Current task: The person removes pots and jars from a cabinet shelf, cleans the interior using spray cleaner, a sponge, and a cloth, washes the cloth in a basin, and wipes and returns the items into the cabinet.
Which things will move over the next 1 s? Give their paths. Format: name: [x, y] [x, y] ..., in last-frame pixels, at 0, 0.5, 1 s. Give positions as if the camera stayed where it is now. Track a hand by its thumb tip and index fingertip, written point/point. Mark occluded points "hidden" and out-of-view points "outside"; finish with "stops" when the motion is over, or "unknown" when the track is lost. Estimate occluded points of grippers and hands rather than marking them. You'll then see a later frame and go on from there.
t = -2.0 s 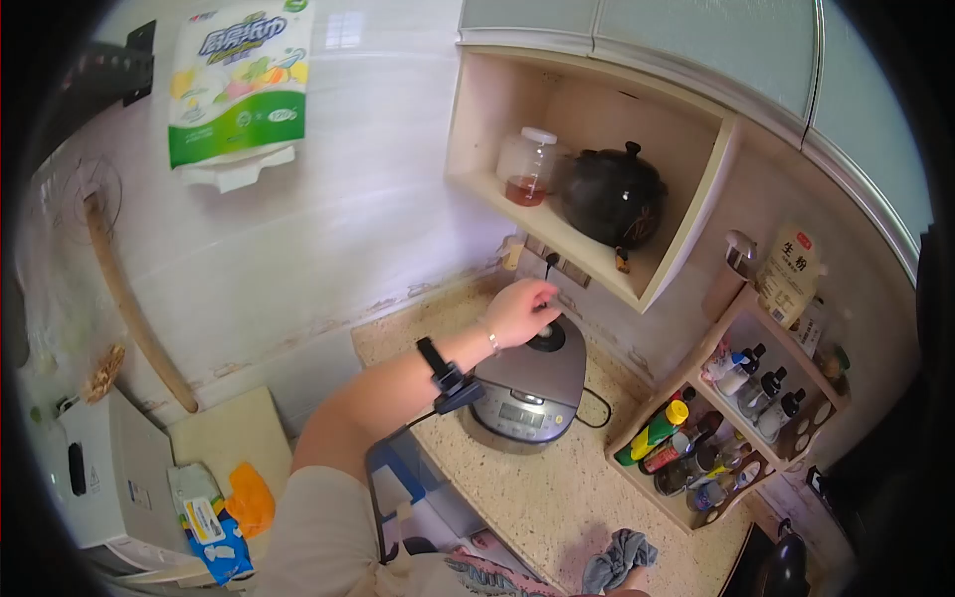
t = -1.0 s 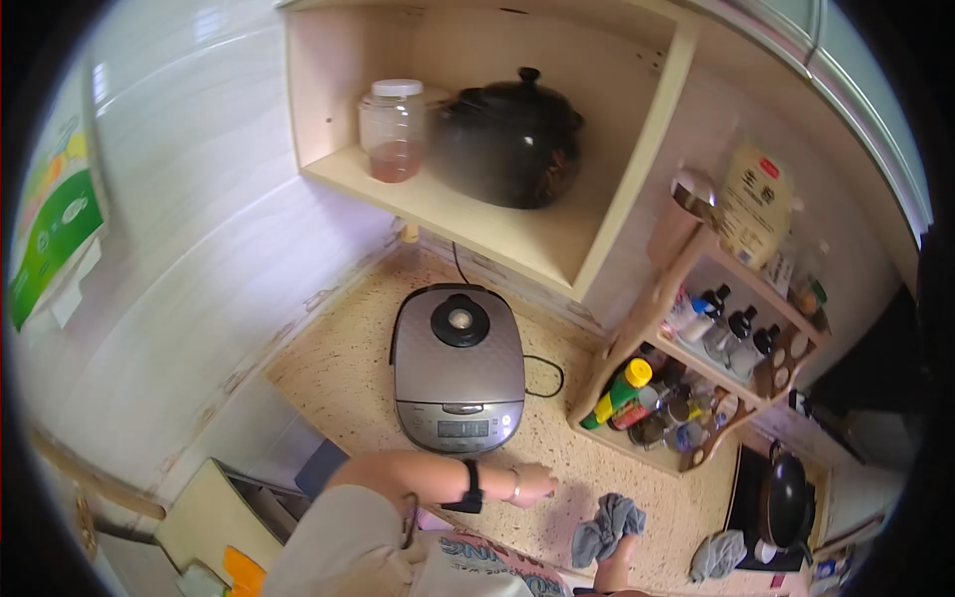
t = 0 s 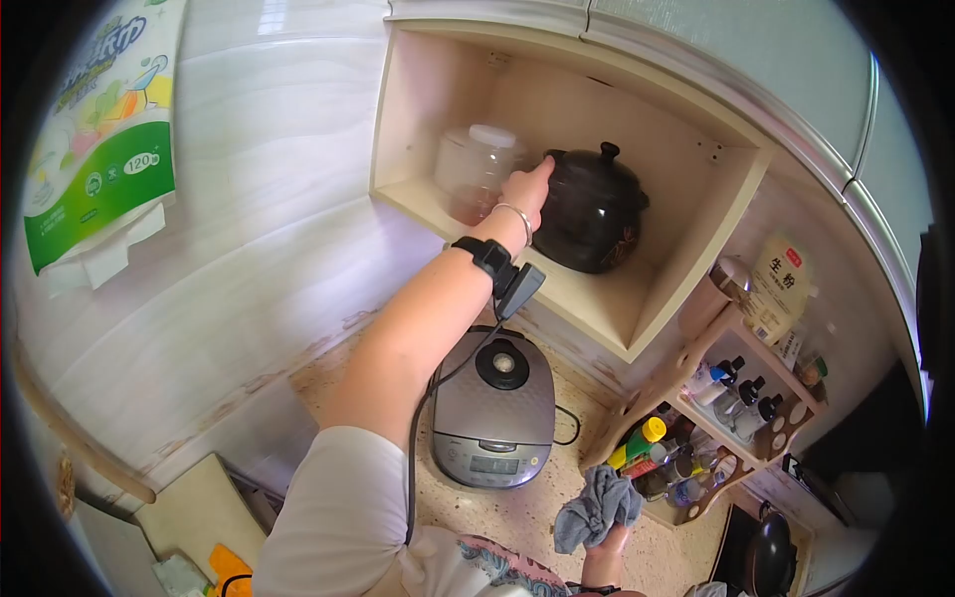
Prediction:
black clay pot with lid: [588, 209] [589, 224] [536, 239]
blue-gray cleaning cloth: [597, 509] [596, 502] [598, 374]
left hand: [548, 162]/[540, 176] [540, 171]/[541, 179] [470, 171]/[479, 182]
right hand: [636, 488]/[615, 475] [638, 481]/[615, 463] [643, 356]/[616, 329]

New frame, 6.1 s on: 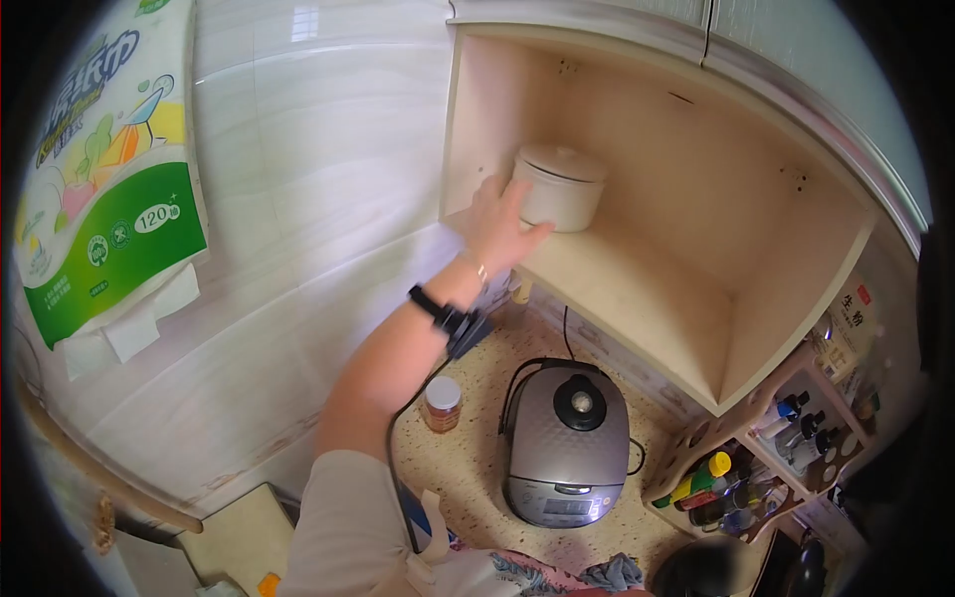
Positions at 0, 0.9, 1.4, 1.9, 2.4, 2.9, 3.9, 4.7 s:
white ceramic pot with lid: [560, 188] [570, 187] [573, 198] [646, 344] outside outside [639, 593] [644, 589]
blue-gray cleaning cloth: hidden hidden hidden [646, 557] [701, 579] outside outside outside
left hand: [545, 226]/[524, 187] [574, 211]/[551, 177] [564, 224]/[546, 192] [588, 385]/[572, 331] outside outside outside outside/[615, 596]

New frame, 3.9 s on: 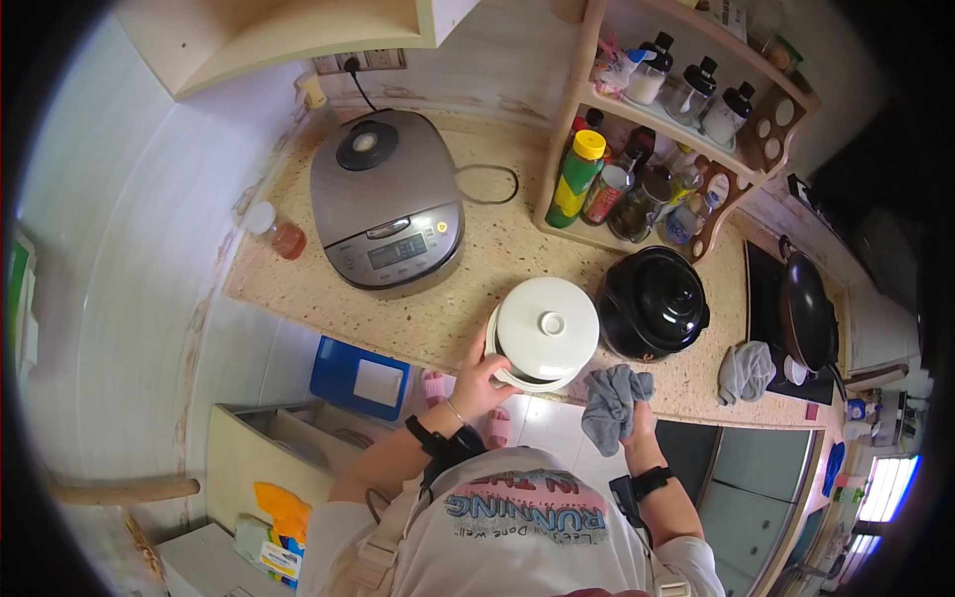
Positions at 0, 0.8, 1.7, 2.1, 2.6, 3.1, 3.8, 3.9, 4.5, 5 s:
white ceramic pot with lid: [542, 334] [559, 326] hidden hidden hidden hidden [551, 303] stops
blue-gray cleaning cloth: [613, 404] [622, 411] [497, 374] [471, 384] [429, 395] [407, 399] [203, 83] [246, 86] [224, 75] [338, 20]
left hand: [522, 386]/[506, 371] [534, 379]/[530, 350] [479, 404]/[486, 377] [401, 389]/[424, 381] [408, 393]/[402, 359] [367, 385]/[419, 378] [234, 56]/[251, 26] [270, 44]/[287, 31] [245, 36]/[235, 37] [366, 30]/[391, 5]
right hand: [634, 379]/[614, 373] [657, 384]/[631, 375] [516, 361]/[510, 345] [539, 332]/[536, 311] [512, 296]/[505, 259] [425, 448]/[393, 427] outside outside [455, 12]/outside [446, 10]/outside

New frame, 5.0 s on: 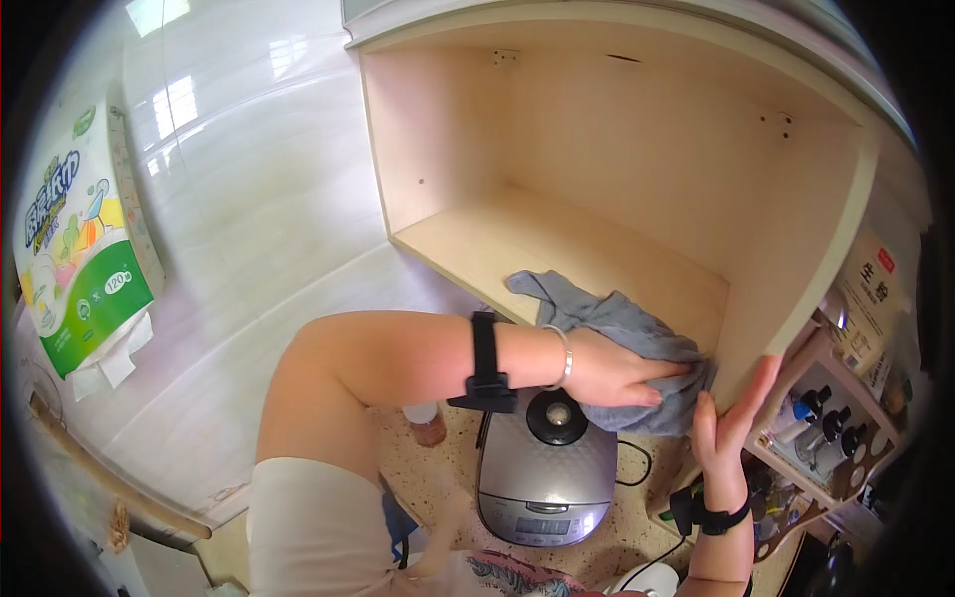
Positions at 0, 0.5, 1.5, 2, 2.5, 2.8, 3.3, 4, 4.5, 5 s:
blue-gray cleaning cloth: [627, 346] [488, 249] [658, 289] [687, 314] [611, 344] [487, 290] [622, 372] hidden hidden hidden
left hand: [657, 402]/[673, 352] [522, 225]/[502, 200] [683, 303]/[691, 287] [707, 335]/[724, 319] [650, 413]/[669, 394] [487, 287]/[491, 281] [687, 434]/[675, 418] unknown
right hand: [715, 397]/[772, 354] [712, 419]/[780, 398] [700, 411]/[772, 382] [712, 397]/[774, 363] [712, 396]/[772, 355] [715, 399]/[773, 363] [738, 480]/[799, 418] unknown

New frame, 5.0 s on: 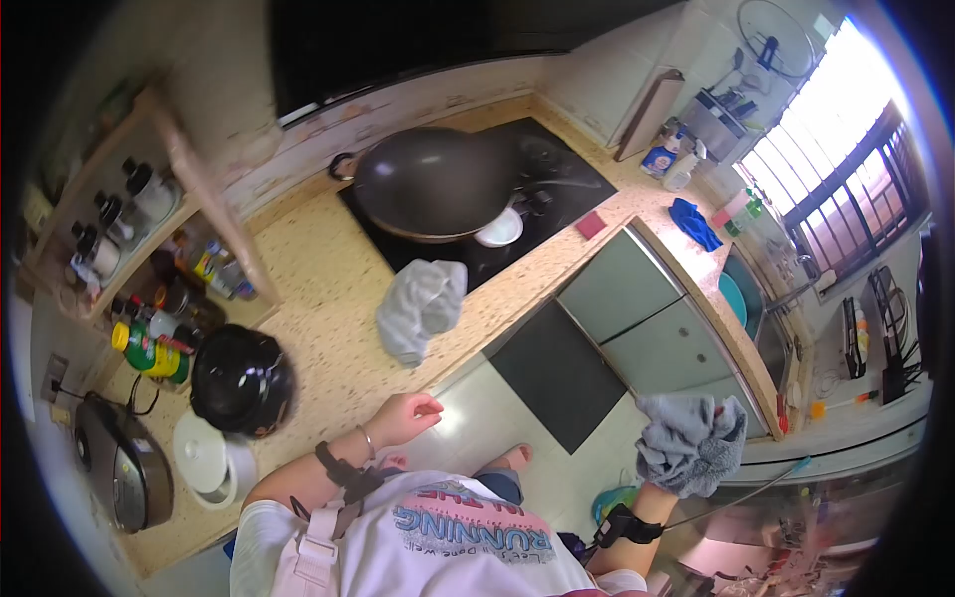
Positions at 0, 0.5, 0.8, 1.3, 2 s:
blue-gray cleaning cloth: [689, 443] [770, 390] [779, 406] [809, 316] [727, 479]
white spray bottle: [683, 167] [683, 167] [683, 167] [670, 170] [802, 331]
left hand: [438, 418]/[439, 411] [637, 319]/[634, 310] [684, 211]/[677, 197] [689, 155]/[680, 138] [814, 325]/[825, 312]
right hand: [718, 408]/[707, 401] [781, 393]/[770, 381] [789, 398]/[780, 390] [799, 305]/[810, 316] [735, 489]/[739, 492]

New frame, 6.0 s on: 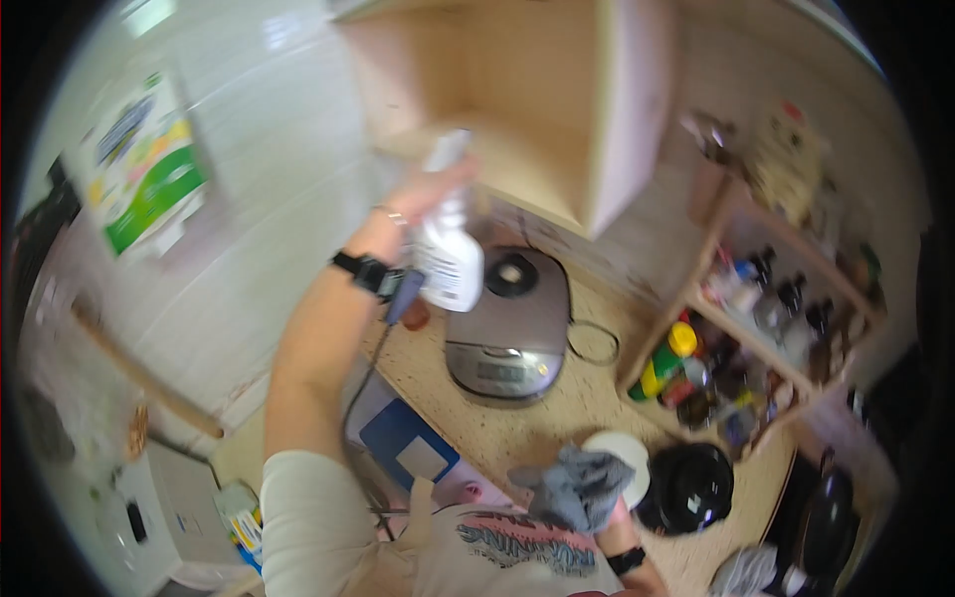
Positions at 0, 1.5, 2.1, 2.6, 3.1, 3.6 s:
blue-gray cleaning cloth: [575, 487] [577, 592] outside outside outside outside
white spray bottle: [446, 239] [550, 411] stops
left hand: [473, 160]/[465, 160] [541, 436]/[537, 392] outside outside outside outside
right hand: [595, 460]/[573, 453] outside/[599, 591] outside unknown

